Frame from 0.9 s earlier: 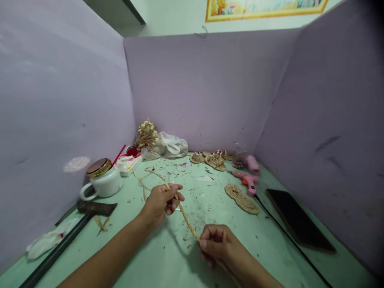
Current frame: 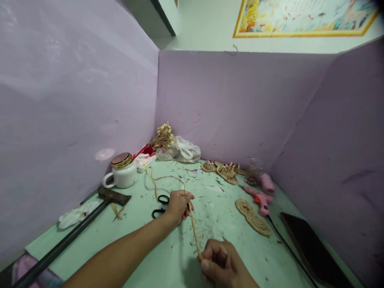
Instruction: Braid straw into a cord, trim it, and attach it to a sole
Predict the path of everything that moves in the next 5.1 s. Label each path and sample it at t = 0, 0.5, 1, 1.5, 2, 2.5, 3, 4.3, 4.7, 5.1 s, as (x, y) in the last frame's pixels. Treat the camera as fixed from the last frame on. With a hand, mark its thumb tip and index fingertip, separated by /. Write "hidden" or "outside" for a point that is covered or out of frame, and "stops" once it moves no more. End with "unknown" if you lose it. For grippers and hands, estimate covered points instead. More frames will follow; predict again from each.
black-handled scissors: (166, 206) (166, 206) (166, 206) (166, 206) (166, 206) (177, 208) (176, 209) (206, 225) stops
braided straw cord: (196, 236) (188, 239) (184, 244) (192, 239) (205, 241) (213, 236) (215, 233) (221, 230) stops
right hand: (203, 261)/(208, 264) outside outside (210, 277)/(194, 253) (201, 248)/(197, 246) (209, 236)/(206, 232) (211, 235)/(207, 230) (220, 233)/(218, 228) (220, 234)/(215, 227) (219, 239)/(214, 230)

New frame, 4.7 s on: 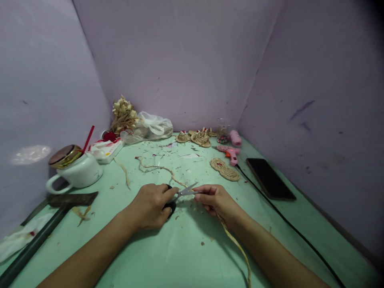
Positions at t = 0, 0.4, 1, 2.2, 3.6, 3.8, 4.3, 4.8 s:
black-handled scissors: (178, 194) (178, 195) (166, 177) (168, 179) (180, 196) (181, 196) (177, 191) (173, 182)
braided straw cord: (196, 194) (195, 196) (193, 194) (184, 200) (196, 197) (197, 197) (196, 193) (198, 191)
left hand: (167, 206)/(178, 192) (166, 209)/(179, 194) (170, 190)/(170, 179) (180, 185)/(173, 177) (167, 209)/(183, 191) (167, 206)/(182, 195) (166, 204)/(180, 187) (166, 194)/(174, 182)
right hand: (194, 197)/(190, 192) (193, 202)/(189, 195) (194, 200)/(192, 195) (184, 202)/(185, 206) (193, 201)/(191, 197) (194, 198)/(195, 197) (194, 196)/(194, 193) (195, 191)/(192, 190)

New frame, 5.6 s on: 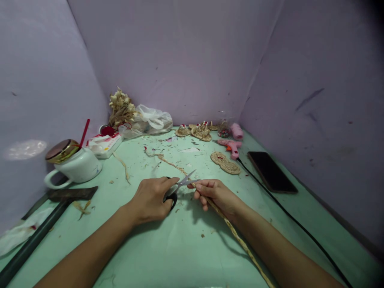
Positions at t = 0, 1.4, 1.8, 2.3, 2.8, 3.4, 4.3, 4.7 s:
black-handled scissors: (178, 186) (177, 187) (175, 186) (155, 166) (144, 161) (153, 163) (160, 165) (176, 186)
braided straw cord: (197, 187) (198, 185) (197, 184) (194, 185) (184, 196) (183, 205) (185, 197) (194, 187)
left hand: (169, 199)/(180, 180) (165, 198)/(179, 184) (161, 196)/(177, 182) (164, 173)/(160, 163) (156, 165)/(149, 159) (163, 168)/(157, 161) (167, 171)/(164, 166) (167, 198)/(179, 181)
right hand: (194, 187)/(189, 187) (195, 184)/(192, 183) (195, 184)/(193, 182) (194, 186)/(189, 181) (186, 200)/(181, 195) (181, 209)/(179, 204) (183, 197)/(181, 196) (194, 187)/(190, 182)

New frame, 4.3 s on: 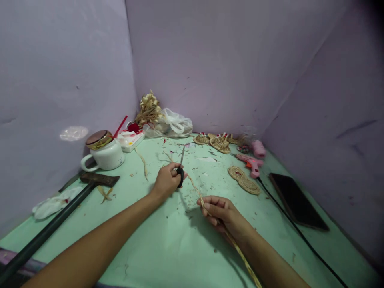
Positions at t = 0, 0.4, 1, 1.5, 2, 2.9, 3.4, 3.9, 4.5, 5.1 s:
black-handled scissors: (181, 167) (194, 191) (197, 195) (197, 196) (197, 195) (196, 190) (196, 191) (195, 195) (194, 195) (189, 179)
braided straw cord: (202, 204) (215, 197) (218, 204) (219, 207) (219, 204) (211, 198) (215, 198) (214, 201) (213, 204) (210, 205)
left hand: (187, 175)/(184, 169) (183, 202)/(197, 187) (184, 205)/(201, 192) (183, 206)/(201, 193) (183, 202)/(199, 196) (186, 201)/(198, 188) (185, 202)/(198, 187) (182, 204)/(198, 191) (178, 201)/(195, 194) (199, 185)/(194, 179)
right hand: (202, 204)/(198, 203) (215, 197)/(210, 190) (216, 203)/(207, 195) (214, 205)/(206, 198) (217, 201)/(207, 193) (210, 200)/(202, 192) (213, 195)/(206, 192) (210, 203)/(206, 197) (209, 205)/(206, 202) (208, 199)/(203, 203)

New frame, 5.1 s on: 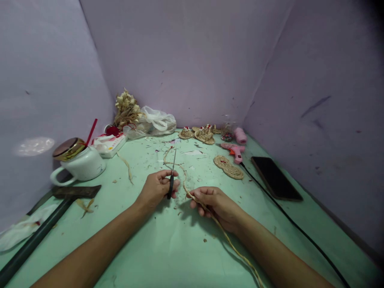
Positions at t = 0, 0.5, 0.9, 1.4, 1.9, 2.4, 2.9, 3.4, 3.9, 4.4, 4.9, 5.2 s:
black-handled scissors: (172, 176) (178, 175) (173, 175) (177, 175) (185, 191) (182, 188) (176, 175) (164, 170) (173, 173) (166, 170) (172, 170) (179, 188)
braided straw cord: (194, 198) (190, 208) (190, 204) (190, 202) (205, 198) (205, 199) (203, 197) (189, 207) (188, 207) (188, 205) (194, 195) (206, 196)
left hand: (182, 181)/(178, 176) (189, 186)/(183, 175) (186, 183)/(177, 171) (188, 183)/(181, 175) (176, 203)/(186, 185) (171, 198)/(182, 182) (175, 188)/(179, 177) (176, 177)/(169, 167) (184, 184)/(176, 173) (178, 176)/(170, 168) (180, 182)/(175, 173) (169, 200)/(179, 186)
right hand: (192, 193)/(189, 198) (187, 208)/(190, 209) (186, 208)/(192, 203) (187, 206)/(186, 204) (197, 192)/(195, 186) (197, 188)/(195, 186) (196, 191)/(194, 186) (186, 213)/(186, 208) (183, 210)/(186, 209) (184, 204)/(186, 206) (189, 194)/(190, 194) (196, 190)/(197, 185)

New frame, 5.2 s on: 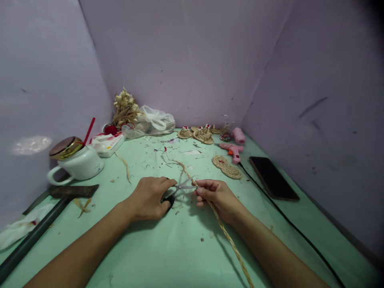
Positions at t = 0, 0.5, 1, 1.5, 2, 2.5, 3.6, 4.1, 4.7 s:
black-handled scissors: (177, 188) (178, 188) (173, 178) (173, 181) (171, 178) (173, 176) (173, 178) (179, 190) (180, 194)
braided straw cord: (203, 196) (205, 198) (205, 195) (204, 192) (203, 192) (198, 204) (203, 194) (206, 198) (208, 201)
left hand: (166, 200)/(177, 185) (163, 196)/(177, 185) (162, 191)/(175, 178) (162, 190)/(174, 177) (159, 188)/(174, 177) (183, 185)/(179, 175) (174, 192)/(175, 181) (166, 200)/(180, 186) (166, 203)/(182, 190)
right hand: (194, 190)/(195, 185) (195, 191)/(196, 184) (197, 187)/(196, 179) (198, 187)/(195, 179) (197, 187)/(194, 179) (191, 194)/(185, 183) (196, 189)/(195, 190) (196, 197)/(190, 191) (196, 203)/(190, 196)

